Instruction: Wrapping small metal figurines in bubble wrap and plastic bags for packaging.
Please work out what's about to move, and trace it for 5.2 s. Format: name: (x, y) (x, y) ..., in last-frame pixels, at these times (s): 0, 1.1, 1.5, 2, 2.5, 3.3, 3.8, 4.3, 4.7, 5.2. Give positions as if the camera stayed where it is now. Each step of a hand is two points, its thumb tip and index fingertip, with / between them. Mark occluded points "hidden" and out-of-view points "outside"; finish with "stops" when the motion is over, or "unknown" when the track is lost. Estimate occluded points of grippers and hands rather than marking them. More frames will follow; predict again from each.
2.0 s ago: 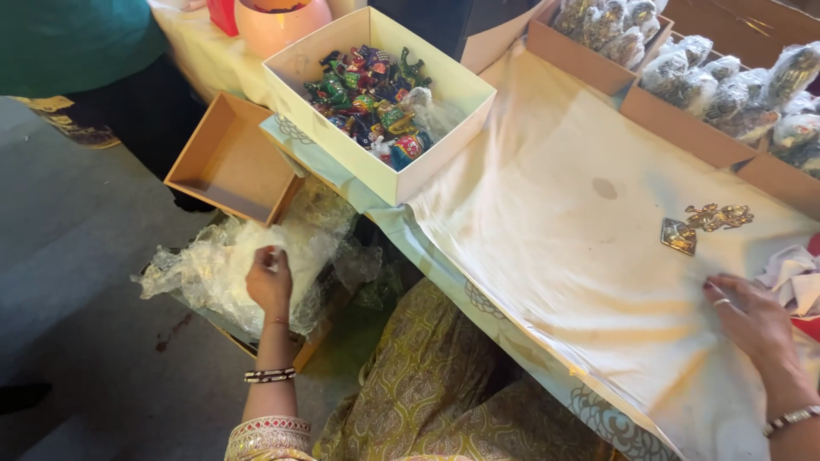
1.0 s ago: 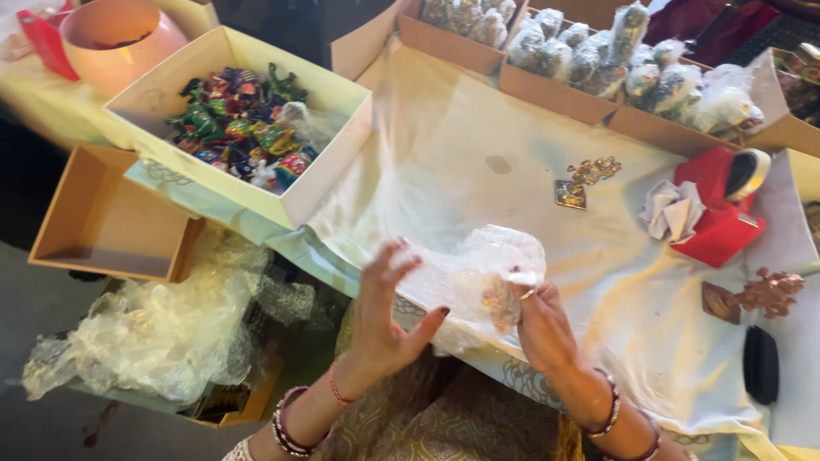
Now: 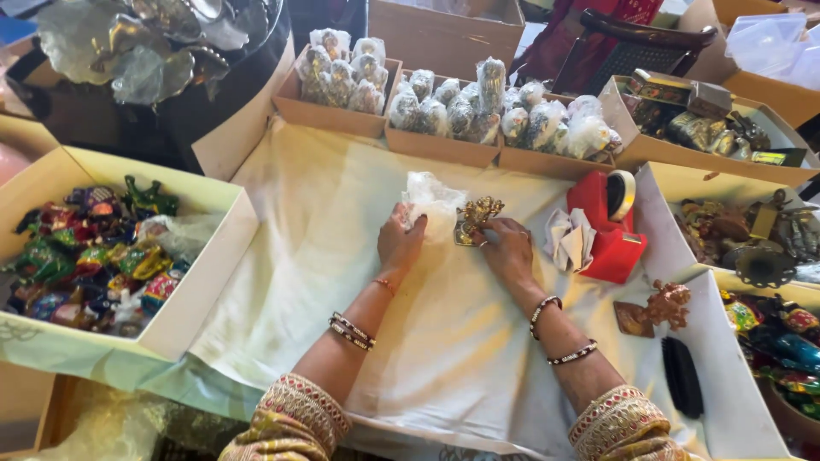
crumpled clear plastic wrap: (430, 205) (461, 229) (508, 228) (455, 249) (447, 235) (347, 277) (65, 443) hidden hidden hidden
small clear plastic wrap piece: hidden hidden (386, 199) (412, 189) (390, 226) (379, 228) outside hidden hidden hidden
left hand: (425, 216)/(414, 206) (455, 230)/(434, 205) (369, 208)/(364, 199) (427, 222)/(417, 192) (467, 256)/(467, 232) (332, 302)/(335, 283) (60, 450)/outside (150, 367)/(147, 355) (170, 379)/(148, 378) (219, 405)/(215, 370)
right hand: (474, 236)/(483, 226) (501, 260)/(493, 235) (533, 236)/(541, 214) (481, 252)/(488, 219) (477, 253)/(494, 214) (464, 257)/(470, 229) (469, 253)/(473, 239) (471, 249)/(471, 240) stops

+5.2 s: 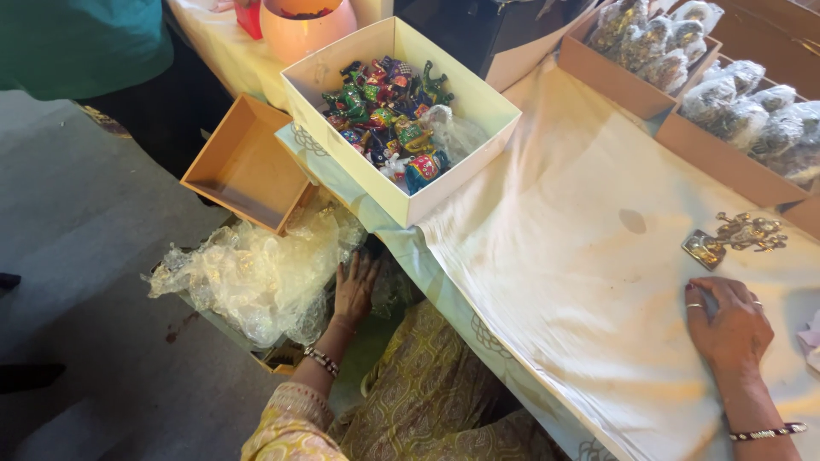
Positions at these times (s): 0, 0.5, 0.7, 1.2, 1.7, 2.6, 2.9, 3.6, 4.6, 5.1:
clear bubble wrap scrap: (388, 284) (388, 285) (399, 297) (384, 322) (283, 247) hidden hidden hidden hidden hidden
left hand: (365, 288)/(375, 260) (372, 289)/(375, 282) (373, 271)/(376, 262) (355, 260)/(360, 252) (277, 241)/(275, 245) (352, 236)/(327, 236) (344, 252)/(325, 225) (333, 253)/(326, 237) (347, 256)/(336, 239) (244, 280)/(215, 282)

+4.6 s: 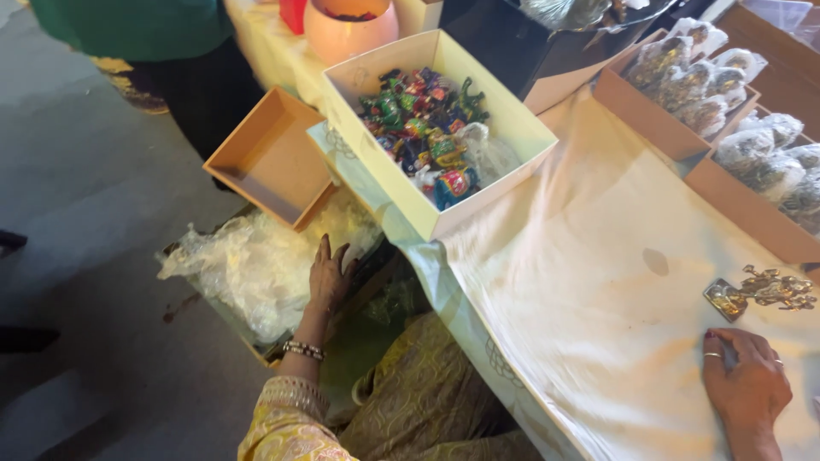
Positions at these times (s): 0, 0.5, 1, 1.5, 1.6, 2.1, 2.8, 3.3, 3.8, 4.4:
small clear plastic bag: hidden (261, 268) (280, 247) (323, 234) (342, 232) (547, 295) (604, 304) (614, 309) (648, 312) (328, 211)
left hand: (355, 261)/(347, 242) (251, 273)/(221, 271) (269, 238)/(271, 242) (281, 244)/(288, 225) (307, 258)/(313, 233) (590, 374)/(571, 361) (599, 309)/(631, 302) (612, 271)/(597, 269) (634, 367)/(651, 290) (333, 225)/(299, 211)
right hand: (716, 345)/(717, 343) (720, 343)/(721, 343) (722, 347)/(725, 347) (713, 342)/(718, 343) (713, 342)/(715, 340) (708, 342)/(735, 325) (636, 353)/(644, 330) (663, 351)/(666, 333) (650, 351)/(654, 335) (641, 344)/(665, 315)

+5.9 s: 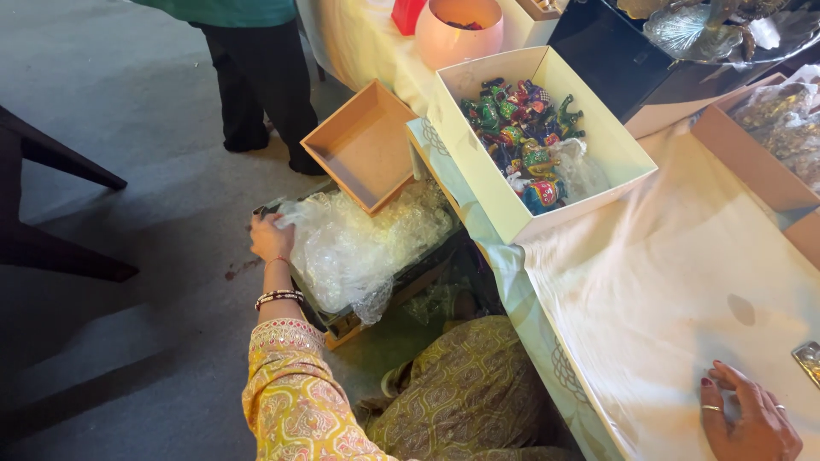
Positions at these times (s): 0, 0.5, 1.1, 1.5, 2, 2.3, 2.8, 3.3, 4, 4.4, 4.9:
clear bubble wrap sheet: (302, 220) (354, 180) (626, 328) (622, 352) (619, 381) (688, 386) (685, 388) (667, 382) (705, 402) (722, 391) (727, 393)
crumpled clear plastic strip: (314, 243) (349, 253) (404, 199) (422, 294) (417, 273) (312, 203) (306, 249) hidden hidden hidden hidden
left hand: (291, 228)/(277, 215) (326, 186)/(327, 181) (669, 433)/(673, 416) (641, 407)/(673, 367) (506, 314)/(533, 305) (331, 225)/(318, 214) (311, 262)/(307, 255) (293, 244)/(277, 230) (756, 384)/(767, 330) (714, 353)/(730, 324) (741, 384)/(751, 364)
right hand: (709, 388)/(722, 378) (710, 392)/(716, 377) (737, 429)/(716, 376) (672, 391)/(669, 377) (696, 394)/(701, 381) (744, 412)/(749, 397) (736, 413)/(738, 394) (724, 412)/(725, 393) (802, 424)/(763, 402) (769, 420)/outside (771, 407)/(784, 401)

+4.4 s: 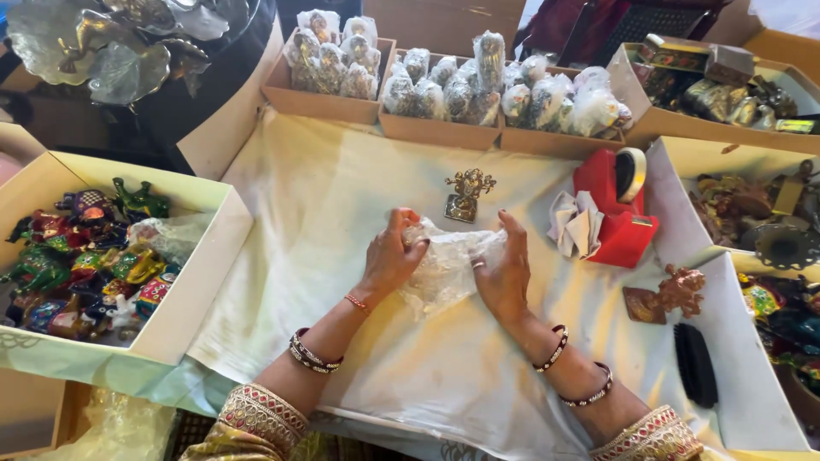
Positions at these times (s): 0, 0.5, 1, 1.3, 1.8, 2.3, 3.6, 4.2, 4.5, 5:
clear bubble wrap sheet: (445, 265) (442, 267) (448, 256) (446, 247) (443, 249) (435, 259) (451, 256) (471, 250) (470, 251) (462, 266)
left hand: (426, 242)/(416, 216) (444, 253)/(438, 234) (430, 237)/(426, 232) (406, 211)/(404, 213) (400, 214)/(395, 196) (469, 329)/(467, 325) (415, 271)/(419, 261) (412, 234)/(412, 232) (400, 223)/(411, 230) (435, 298)/(437, 248)
right hand: (479, 253)/(505, 214) (470, 248)/(470, 238) (488, 238)/(488, 231) (508, 222)/(503, 233) (508, 226)/(530, 210) (465, 253)/(467, 230) (478, 248)/(483, 225) (450, 268)/(449, 261) (455, 279)/(448, 274) (458, 273)/(469, 231)

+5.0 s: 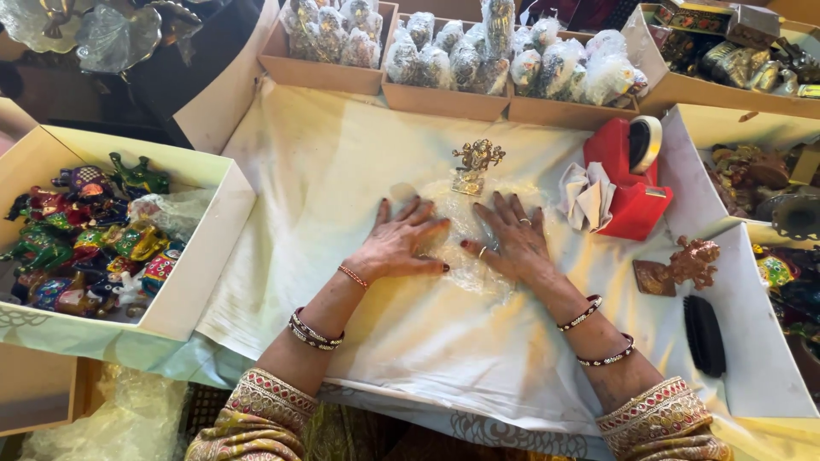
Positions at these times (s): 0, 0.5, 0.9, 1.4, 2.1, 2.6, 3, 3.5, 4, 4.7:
clear bubble wrap sheet: (471, 241) (441, 256) (424, 205) (344, 170) (450, 201) (458, 205) (458, 227) (453, 229) (453, 237) (441, 254)
left hand: (443, 273)/(446, 223) (426, 231)/(411, 203) (393, 181)/(387, 176) (395, 192)/(394, 177) (459, 245)/(469, 237) (429, 213)/(440, 216) (473, 265)/(469, 265) (457, 250)/(455, 245) (428, 215)/(418, 175) (427, 200)/(428, 178)
right hand: (466, 248)/(478, 205) (445, 277)/(448, 227) (505, 220)/(514, 191) (516, 214)/(525, 194) (492, 238)/(490, 204) (510, 213)/(505, 207) (540, 210)/(544, 190) (473, 255)/(474, 221) (453, 266)/(454, 223) (450, 286)/(445, 242)

